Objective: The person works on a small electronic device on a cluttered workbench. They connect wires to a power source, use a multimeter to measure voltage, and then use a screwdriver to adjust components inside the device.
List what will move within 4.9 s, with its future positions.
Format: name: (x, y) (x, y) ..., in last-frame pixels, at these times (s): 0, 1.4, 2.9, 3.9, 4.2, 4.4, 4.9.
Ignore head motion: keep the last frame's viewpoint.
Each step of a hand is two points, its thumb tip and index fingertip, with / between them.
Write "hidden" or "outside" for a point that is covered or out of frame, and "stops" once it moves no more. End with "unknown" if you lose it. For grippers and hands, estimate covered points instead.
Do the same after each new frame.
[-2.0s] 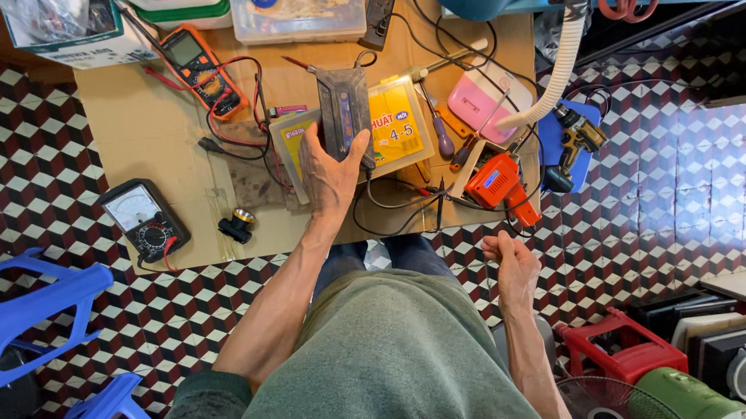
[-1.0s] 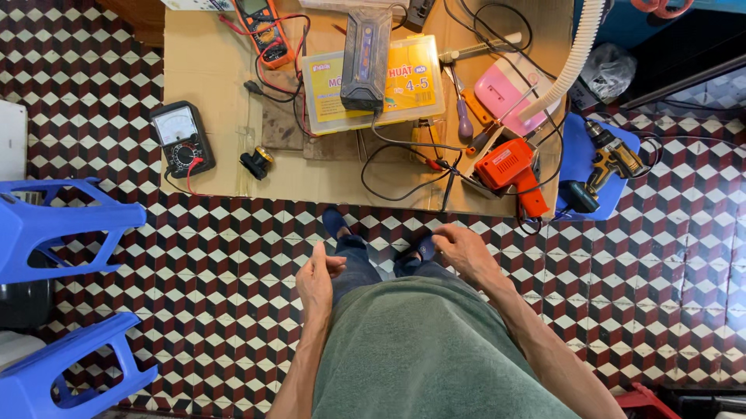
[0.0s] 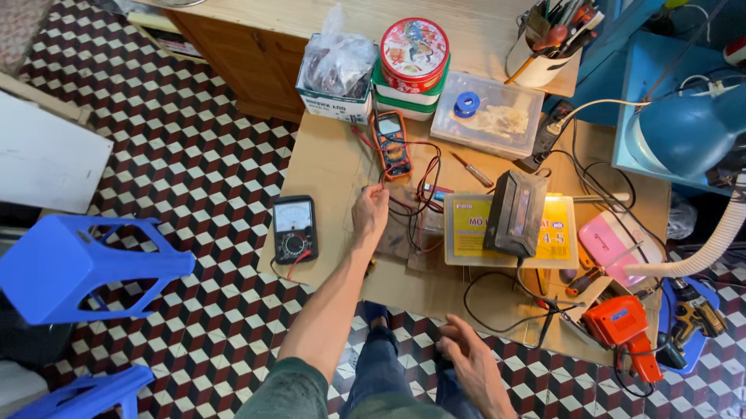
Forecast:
orange digital multimeter: (392, 145) (345, 140) (369, 194) (394, 185) stops
left hand: (385, 193)/(378, 190) (314, 154)/(314, 136) (383, 238)/(366, 204) (404, 246)/(384, 202) (405, 243)/(380, 201) (406, 245)/(377, 202) (400, 245)/(377, 203)
right hand: (446, 340)/(448, 317) (416, 311)/(410, 303) (396, 235)/(403, 227) (410, 233)/(422, 223) (412, 228)/(420, 223) (415, 227)/(417, 227) (419, 225)/(413, 241)

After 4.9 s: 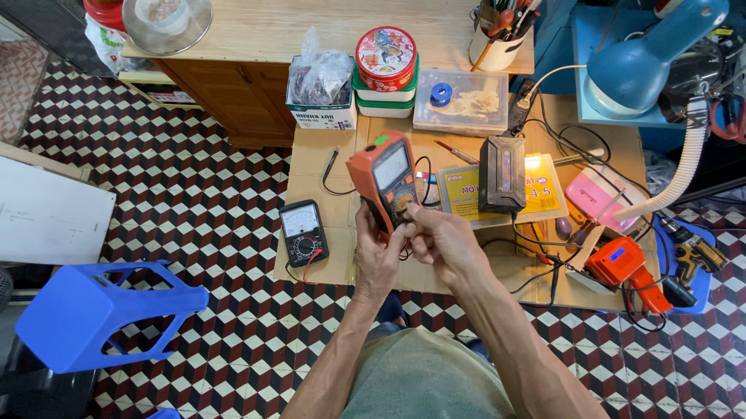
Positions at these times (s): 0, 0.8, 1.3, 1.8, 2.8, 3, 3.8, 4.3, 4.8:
orange digital multimeter: (386, 183) (412, 202) (409, 205) (406, 208) (359, 199) (295, 126) (291, 118) (214, 24) (356, 196)
left hand: (402, 228)/(376, 197) (414, 226)/(389, 196) (414, 223)/(410, 212) (410, 226)/(409, 216) (345, 208)/(365, 201) (276, 137)/(321, 133) (267, 130)/(321, 128) (193, 33)/(236, 31) (354, 200)/(361, 209)
right hand: (415, 207)/(413, 223) (448, 207)/(429, 206) (445, 203)/(424, 202) (443, 209)/(423, 205) (429, 209)/(411, 187) (360, 253)/(359, 220) (341, 193)/(347, 181) (451, 314)/(455, 317) (545, 408)/(554, 413)

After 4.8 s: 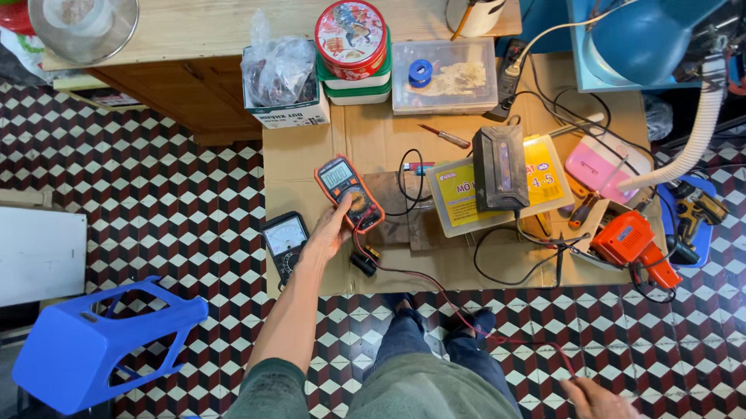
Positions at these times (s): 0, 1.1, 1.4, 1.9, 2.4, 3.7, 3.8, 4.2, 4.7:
orange digital multimeter: (349, 196) (323, 195) stops
red test probe: hidden (554, 334) (532, 293) (519, 270) (524, 257) (517, 259) stops
black test probe: hidden (563, 347) (544, 297) (591, 299) (575, 256) (556, 256) stops
left hand: (347, 197)/(356, 202) (559, 334)/(563, 364) (540, 307)/(546, 314) (531, 282)/(534, 285) (526, 261)/(519, 266) stops
right hand: (564, 379)/(572, 379) (472, 398)/(496, 397) (561, 354)/(561, 348) (593, 318)/(578, 310) (575, 261)/(572, 256) (552, 258)/(552, 259) stops

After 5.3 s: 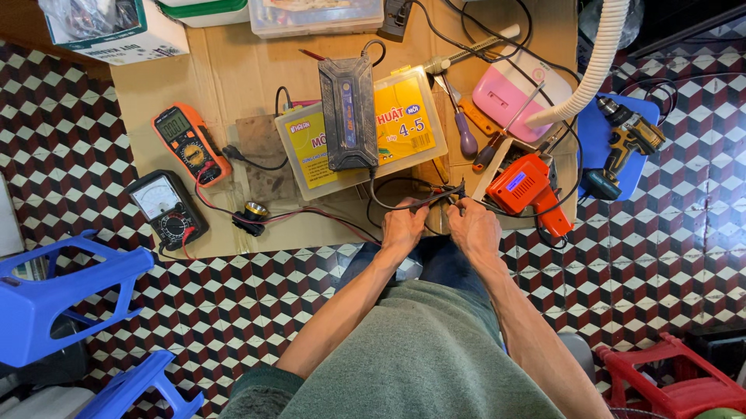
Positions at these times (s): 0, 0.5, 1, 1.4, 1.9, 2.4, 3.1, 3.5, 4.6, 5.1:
red test probe: (420, 205) (425, 201) (425, 206) (422, 207) (424, 207) (369, 234) (263, 130) (300, 87) hidden hidden
black test probe: (457, 203) (461, 201) (461, 205) (459, 204) (461, 203) (399, 237) (272, 122) hidden hidden hidden
left hand: (426, 207)/(422, 208) (427, 207)/(423, 204) (425, 212)/(423, 209) (424, 212)/(423, 209) (425, 213)/(425, 205) (367, 248)/(369, 243) (274, 138)/(270, 143) (303, 97)/(293, 95) (408, 63)/(415, 51) (410, 51)/(416, 42)
right hand: (452, 206)/(456, 207) (456, 206)/(461, 205) (455, 209)/(461, 208) (454, 209)/(459, 208) (456, 209)/(461, 210) (411, 265)/(412, 253) (409, 222)/(407, 201) (433, 89)/(436, 90) (423, 45)/(428, 56) (430, 38)/(434, 52)

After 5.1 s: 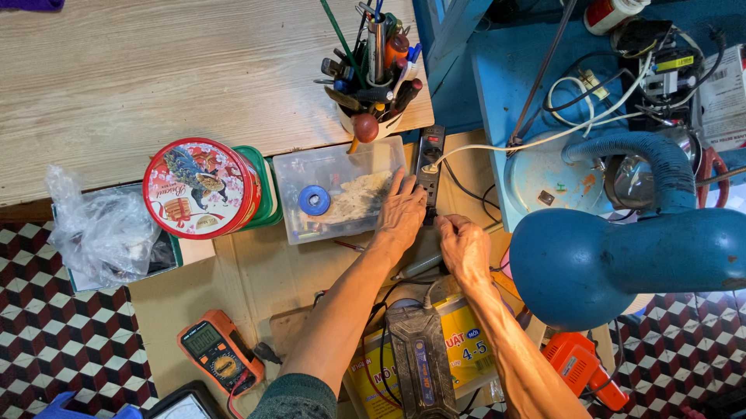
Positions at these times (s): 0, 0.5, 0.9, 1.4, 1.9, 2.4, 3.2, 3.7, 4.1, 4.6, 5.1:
charger output cable with red and black clips: (489, 394) (489, 394) (489, 394) (489, 394) (501, 379) (503, 401) (473, 397) (466, 395) (473, 402) (475, 398) (471, 395)
black charger power plug: (431, 218) (452, 259) (452, 259) (452, 259) hidden hidden hidden hidden hidden hidden hidden
left hand: (417, 208)/(420, 197) (415, 219)/(416, 217) (415, 220)/(418, 195) (348, 320)/(343, 299) outside outside outside/(481, 418) outside outside (460, 403)/(463, 395) (456, 404)/(460, 392)
right hand: (444, 219)/(446, 222) (461, 195)/(453, 200) (466, 226)/(479, 206) (547, 414)/(539, 404) (526, 393)/(522, 378) outside/(521, 405) outside outside outside outside outside

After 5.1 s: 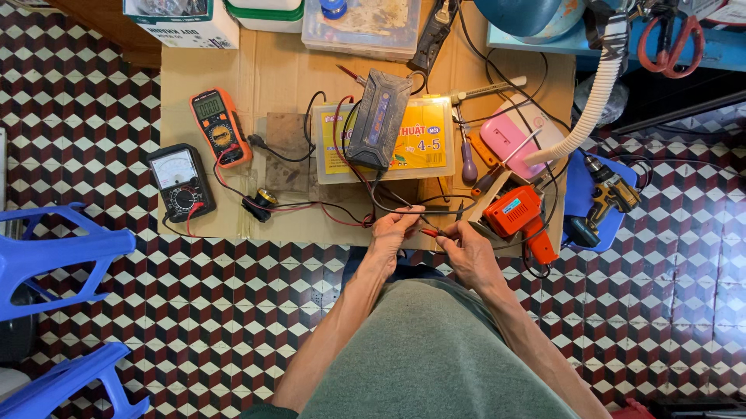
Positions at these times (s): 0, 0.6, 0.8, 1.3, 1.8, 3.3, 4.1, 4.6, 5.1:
black battery charger: (379, 119) (379, 119) (379, 119) (379, 119) (379, 119) (362, 132) (317, 110) (277, 103) (347, 141)
left hand: (416, 210)/(422, 211) (416, 199)/(418, 205) (413, 198)/(417, 202) (399, 195)/(404, 199) (414, 173)/(391, 142) (359, 120)/(365, 115) (281, 107)/(310, 104) (258, 81)/(268, 95) (305, 112)/(326, 123)
right hand: (441, 237)/(446, 236) (442, 236)/(444, 229) (436, 234)/(437, 245) (442, 248)/(442, 246) (492, 165)/(527, 132) (394, 148)/(375, 158) (304, 258)/(316, 220) (310, 272)/(314, 250) (427, 162)/(451, 148)

